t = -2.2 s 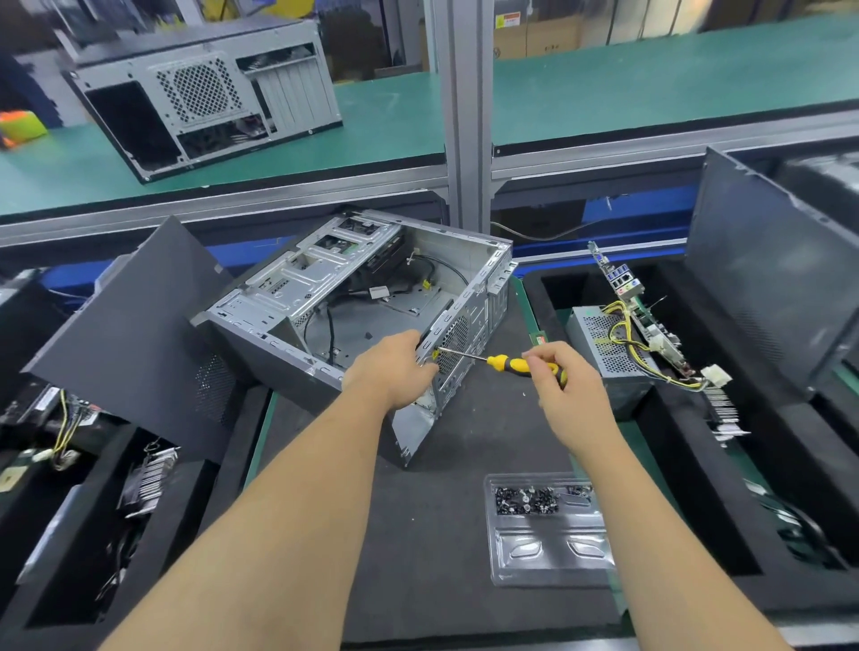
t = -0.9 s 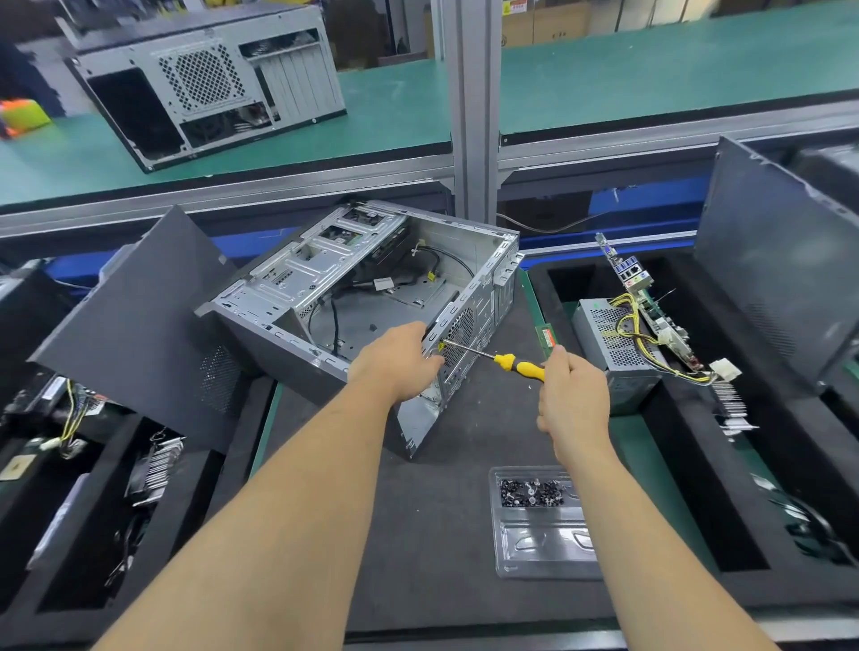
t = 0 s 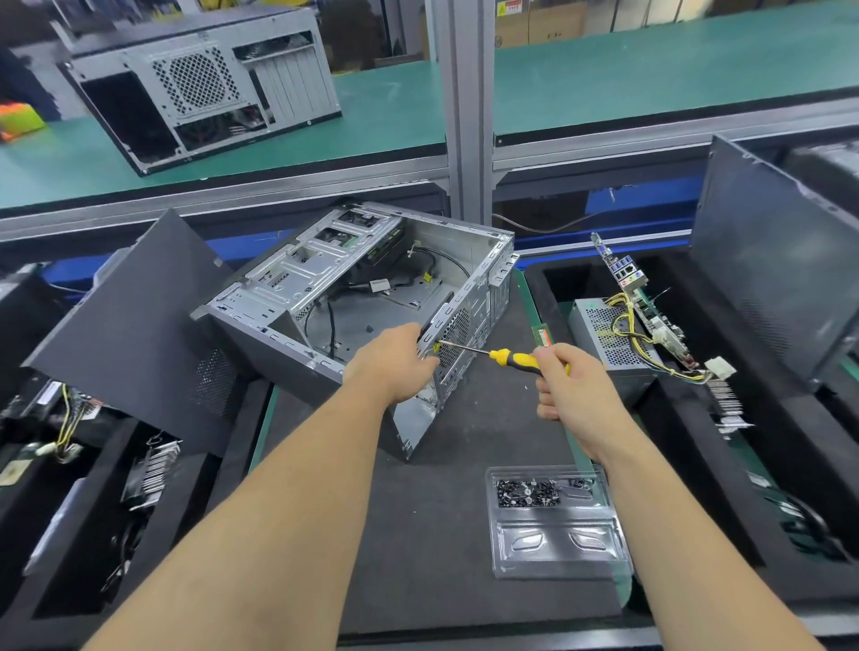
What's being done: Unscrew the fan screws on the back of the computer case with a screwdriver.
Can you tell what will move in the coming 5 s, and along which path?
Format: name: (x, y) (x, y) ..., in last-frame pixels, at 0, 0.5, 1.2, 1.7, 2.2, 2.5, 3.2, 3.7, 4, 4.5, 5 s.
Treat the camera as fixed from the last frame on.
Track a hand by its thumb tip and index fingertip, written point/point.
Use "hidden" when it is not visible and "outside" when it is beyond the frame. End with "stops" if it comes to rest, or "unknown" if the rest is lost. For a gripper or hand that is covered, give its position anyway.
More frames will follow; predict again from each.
left hand: (435, 356)/(415, 353) (435, 356)/(417, 352) (436, 357)/(418, 350) (435, 357)/(418, 353) (435, 356)/(418, 353) (436, 355)/(417, 353) (434, 356)/(418, 352) (434, 356)/(419, 352) (435, 356)/(421, 350) (435, 355)/(418, 352) (437, 352)/(421, 329)
right hand: (536, 351)/(536, 373) (549, 336)/(531, 359) (537, 341)/(528, 347) (533, 359)/(527, 364) (532, 344)/(526, 359) (523, 356)/(522, 345) (530, 352)/(531, 344) (533, 357)/(524, 366) (525, 346)/(530, 340) (536, 360)/(524, 352) (538, 350)/(526, 363)

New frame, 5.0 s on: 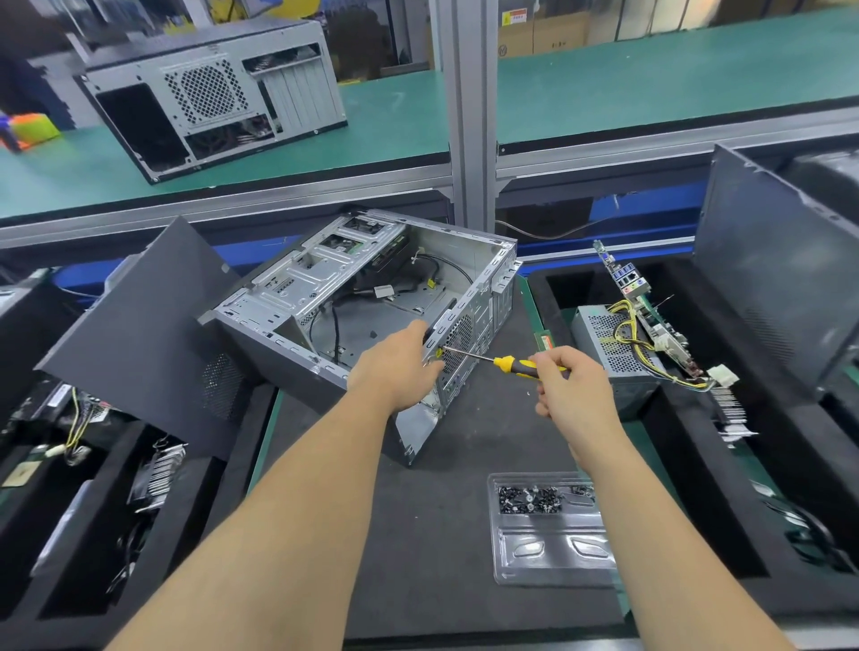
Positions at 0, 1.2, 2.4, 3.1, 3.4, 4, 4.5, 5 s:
yellow and black screwdriver: (506, 364) (507, 370) (507, 367) (508, 362) (507, 368) (513, 370) (557, 405) (574, 415)
left hand: (440, 358)/(425, 336) (439, 347)/(440, 350) (439, 347)/(441, 328) (440, 347)/(443, 341) (439, 347)/(440, 345) (440, 347)/(441, 348) (427, 376)/(446, 378) (550, 485)/(526, 486)
right hand: (540, 357)/(528, 370) (536, 354)/(528, 370) (541, 359)/(529, 368) (534, 362)/(532, 352) (538, 350)/(528, 368) (531, 378)/(532, 370) (571, 417)/(571, 410) (589, 428)/(590, 422)

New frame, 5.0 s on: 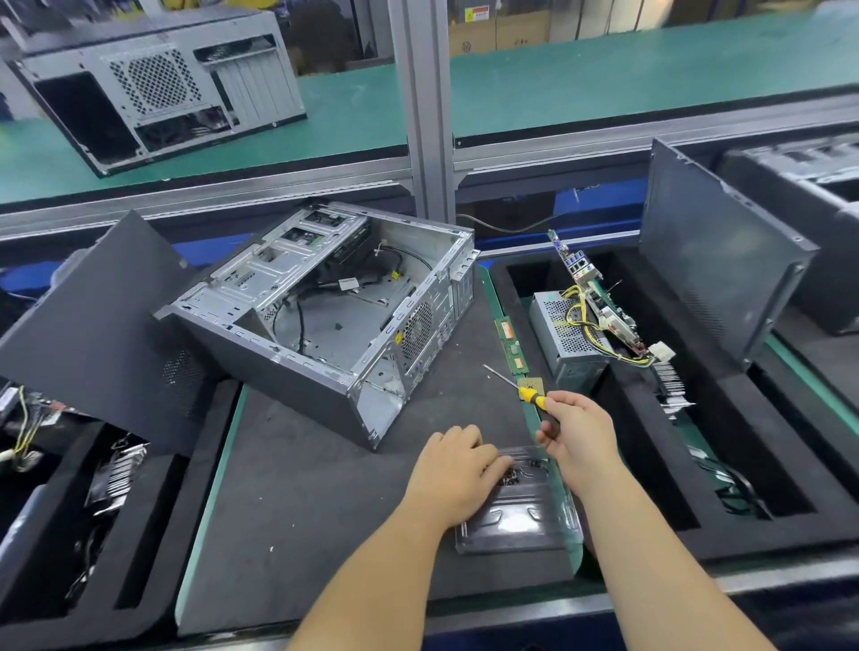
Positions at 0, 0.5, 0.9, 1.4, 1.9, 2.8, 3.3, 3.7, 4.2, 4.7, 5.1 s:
yellow and black screwdriver: (528, 393) (498, 390) (467, 393) (456, 394) (457, 392) (458, 392) (463, 386) (462, 382) stops
left hand: (507, 459)/(485, 463) (408, 344)/(394, 288) (398, 351)/(395, 320) (395, 350)/(392, 321) (397, 348)/(391, 329) stops
right hand: (541, 404)/(543, 399) (523, 394)/(507, 402) (467, 392)/(478, 404) (460, 394)/(470, 404) (474, 395)/(467, 403) (500, 383)/(489, 411) (503, 375)/(495, 395) (493, 383)/(484, 386) (492, 376)/(486, 386) (504, 375)/(487, 395) (488, 385)/(482, 381)

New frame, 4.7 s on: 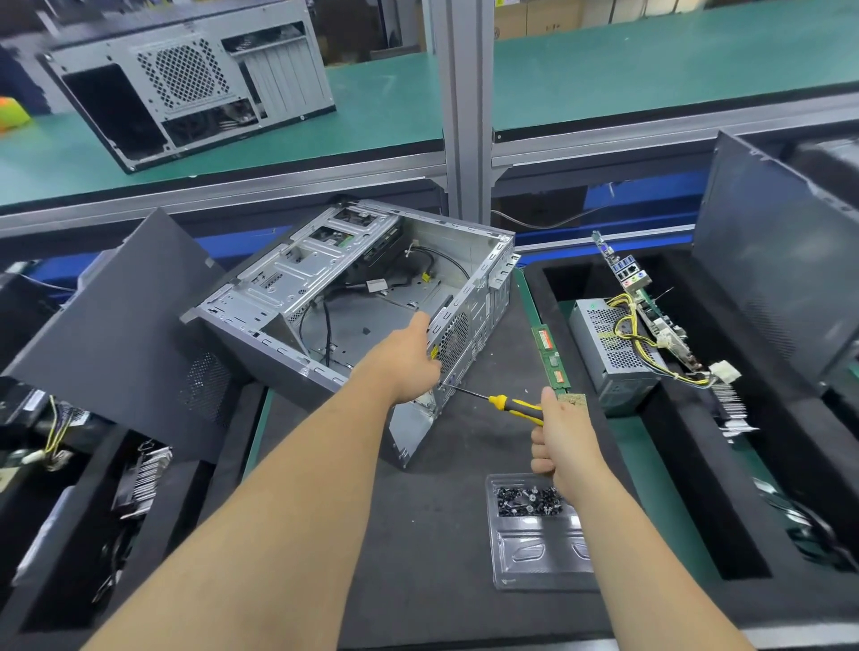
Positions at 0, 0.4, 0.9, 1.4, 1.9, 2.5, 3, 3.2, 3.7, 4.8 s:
right hand: (547, 392)/(528, 413) (530, 403)/(525, 400) (529, 397)/(524, 412) (543, 395)/(532, 409) (538, 393)/(520, 408) (531, 394)/(529, 392) (527, 393)/(517, 402) (527, 398)/(525, 398) (532, 410)/(525, 411) (539, 400)/(526, 423)

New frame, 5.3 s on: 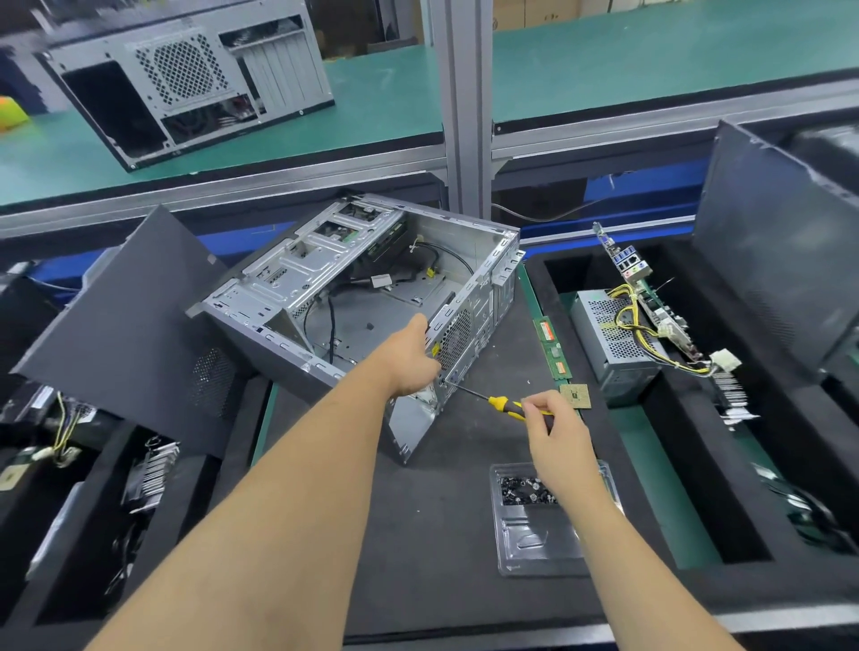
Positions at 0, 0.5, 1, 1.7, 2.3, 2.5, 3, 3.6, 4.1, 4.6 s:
right hand: (528, 406)/(522, 414) (535, 390)/(528, 403) (534, 405)/(527, 419) (540, 387)/(525, 408) (548, 383)/(532, 397) (545, 395)/(530, 412) (541, 386)/(530, 397) (537, 390)/(533, 392) (533, 396)/(522, 401) (544, 384)/(528, 406)

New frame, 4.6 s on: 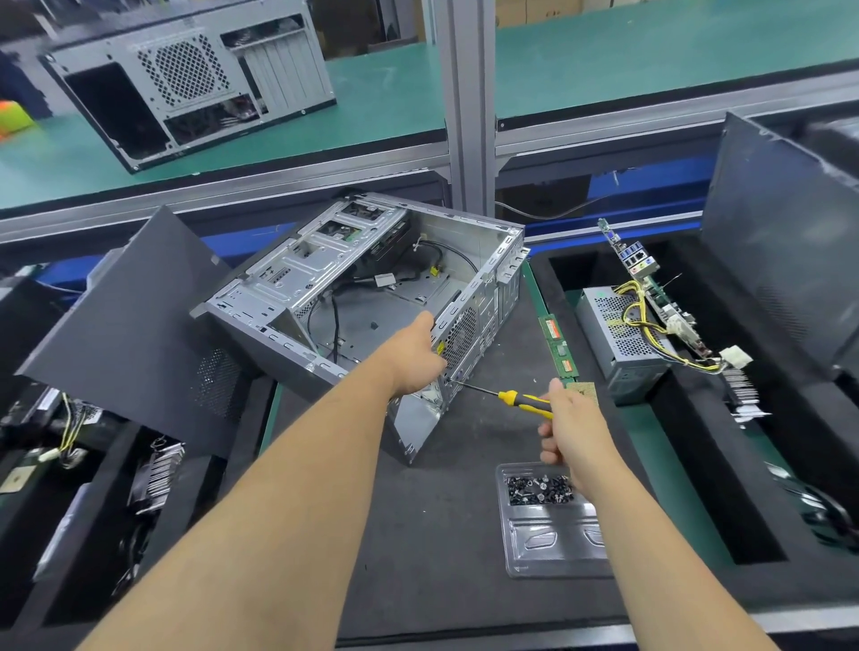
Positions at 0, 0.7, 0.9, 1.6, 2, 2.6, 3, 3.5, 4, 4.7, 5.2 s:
yellow and black screwdriver: (510, 397) (509, 397) (509, 396) (510, 395) (509, 400) (509, 402) (511, 402) (510, 405) (510, 407) (524, 416) (528, 418)
left hand: (434, 363)/(431, 347) (433, 362)/(428, 347) (436, 360)/(430, 345) (434, 361)/(430, 346) (434, 361)/(430, 347) (433, 361)/(428, 348) (433, 361)/(429, 347) (432, 362)/(428, 346) (439, 360)/(427, 351) (441, 354)/(426, 352) (433, 315)/(429, 335)
right hand: (551, 382)/(534, 405) (550, 379)/(531, 401) (539, 393)/(531, 406) (541, 390)/(532, 383) (547, 384)/(531, 406) (546, 391)/(530, 407) (535, 394)/(528, 406) (537, 398)/(526, 412) (536, 404)/(526, 417) (548, 419)/(543, 403) (548, 416)/(545, 403)

